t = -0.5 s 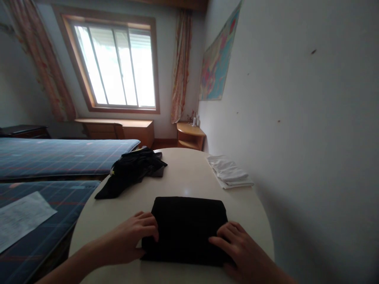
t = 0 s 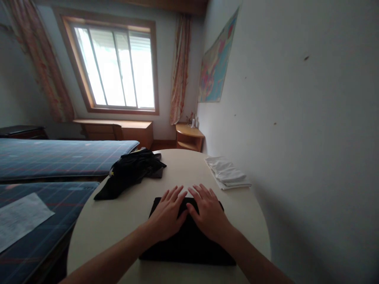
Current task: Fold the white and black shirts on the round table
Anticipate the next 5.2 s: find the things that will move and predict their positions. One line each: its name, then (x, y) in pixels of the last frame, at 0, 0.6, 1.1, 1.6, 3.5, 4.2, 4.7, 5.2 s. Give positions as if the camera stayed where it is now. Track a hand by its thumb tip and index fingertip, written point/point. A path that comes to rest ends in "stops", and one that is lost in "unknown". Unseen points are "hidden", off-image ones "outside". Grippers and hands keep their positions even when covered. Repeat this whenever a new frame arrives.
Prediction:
plain black shirt: (187, 232) (185, 230) (183, 229) (184, 226) (227, 168) stops
left hand: (184, 211)/(188, 195) (182, 214)/(186, 204) (176, 203)/(175, 198) (169, 197)/(170, 196) (176, 202)/(175, 188) (176, 202)/(177, 192) (144, 175)/(139, 167) (154, 175)/(156, 165)
right hand: (190, 206)/(188, 195) (184, 227)/(188, 202) (185, 227)/(189, 202) (183, 200)/(186, 199) (228, 162)/(234, 159) (202, 179)/(205, 173) (198, 187)/(200, 180) (198, 187)/(200, 180)

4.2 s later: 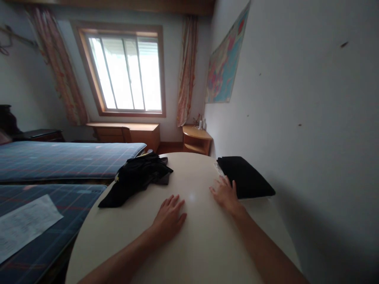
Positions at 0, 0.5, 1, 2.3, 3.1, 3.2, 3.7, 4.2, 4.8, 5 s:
black T-shirt with yellow and white print: (143, 168) (143, 168) (145, 170) (172, 187) (192, 219) (192, 221) (186, 245) (185, 232) (187, 239) (190, 232)
left hand: (184, 214)/(185, 201) (150, 181)/(145, 172) (160, 183)/(163, 171) (181, 201)/(186, 192) (190, 213)/(193, 193) (190, 215)/(193, 196) (183, 205)/(183, 195) (176, 192)/(178, 188) (186, 207)/(188, 203) (187, 201)/(189, 192)
right hand: (213, 187)/(215, 180) (208, 196)/(210, 188) (208, 197)/(209, 188) (199, 203)/(197, 201) (204, 212)/(200, 202) (203, 212)/(199, 203) (217, 191)/(214, 203) (209, 197)/(208, 193) (208, 199)/(206, 196) (217, 186)/(215, 184)

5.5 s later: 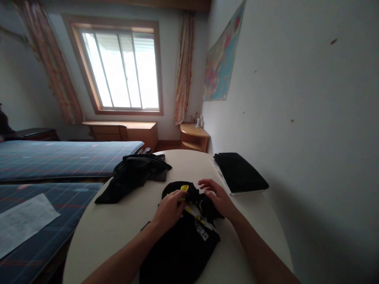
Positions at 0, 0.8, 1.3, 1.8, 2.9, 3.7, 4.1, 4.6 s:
black T-shirt with yellow and white print: (182, 232) (175, 231) (174, 211) (175, 218) (177, 207) (183, 194) stops
left hand: (183, 201)/(190, 195) (183, 211)/(191, 193) (158, 181)/(162, 178) (178, 208)/(179, 193) (171, 190)/(172, 191) (160, 181)/(164, 177) (157, 185)/(162, 177) (155, 181)/(160, 178)
right hand: (204, 190)/(199, 183) (206, 198)/(200, 185) (211, 183)/(209, 182) (206, 201)/(203, 180) (223, 180)/(220, 178) (220, 179)/(218, 178) (215, 185)/(213, 175) (216, 185)/(212, 181)

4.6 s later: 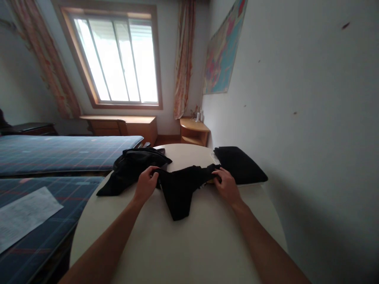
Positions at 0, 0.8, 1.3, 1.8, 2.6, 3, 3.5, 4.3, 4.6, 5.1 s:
black T-shirt with yellow and white print: (184, 188) (189, 189) (189, 194) (187, 214) (186, 221) (186, 218) (188, 215) (188, 215) (187, 214) (183, 211)
left hand: (156, 173)/(160, 170) (155, 176)/(161, 172) (177, 196)/(179, 192) (179, 196)/(183, 191) (158, 170)/(158, 169) (167, 188)/(164, 175) (163, 184)/(164, 183) (159, 189)/(150, 186) (155, 195)/(154, 193) (161, 176)/(151, 160)
right hand: (216, 177)/(212, 173) (227, 170)/(229, 161) (212, 177)/(211, 172) (203, 191)/(202, 183) (218, 178)/(217, 178) (206, 190)/(209, 182) (216, 176)/(213, 172) (206, 190)/(208, 181) (210, 189)/(209, 186) (210, 184)/(203, 175)

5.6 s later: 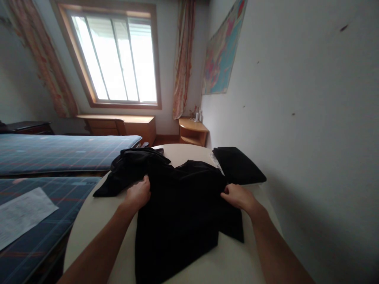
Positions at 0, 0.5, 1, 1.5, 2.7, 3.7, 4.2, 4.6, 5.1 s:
black T-shirt with yellow and white print: (184, 211) (187, 200) (189, 196) (189, 192) (189, 191) (188, 201) (185, 219) (186, 224) (187, 225)
left hand: (148, 191)/(147, 179) (150, 181)/(147, 174) (150, 176)/(147, 164) (157, 189)/(154, 165) (152, 188)/(153, 175) (174, 191)/(174, 190) (176, 206)/(178, 193) (173, 231)/(175, 205) (179, 207)/(179, 192)
right hand: (222, 192)/(226, 195) (225, 178)/(221, 169) (229, 174)/(222, 170) (221, 185)/(209, 171) (188, 216)/(187, 209) (184, 239)/(183, 238) (189, 239)/(183, 229) (218, 275)/(200, 231) (209, 223)/(203, 208)

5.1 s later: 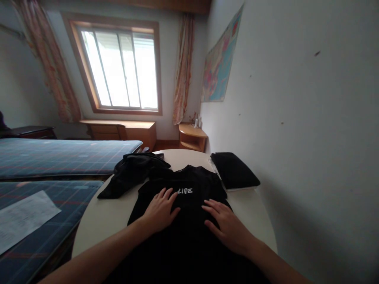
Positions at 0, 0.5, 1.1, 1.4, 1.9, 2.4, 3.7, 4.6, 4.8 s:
black T-shirt with yellow and white print: (186, 225) (184, 226) (182, 229) (178, 231) (179, 232) (179, 234) (182, 232) stops
left hand: (179, 209)/(178, 195) (171, 224)/(172, 203) (183, 198)/(181, 184) (174, 198)/(169, 186) (184, 193)/(184, 183) (180, 196)/(177, 188) (188, 197)/(188, 190) stops
right hand: (206, 223)/(201, 209) (202, 247)/(199, 215) (188, 201)/(192, 188) (177, 203)/(182, 189) (188, 196)/(185, 191) (210, 189)/(210, 184) (211, 182)/(210, 172) (223, 175)/(228, 169) (216, 176)/(220, 169)

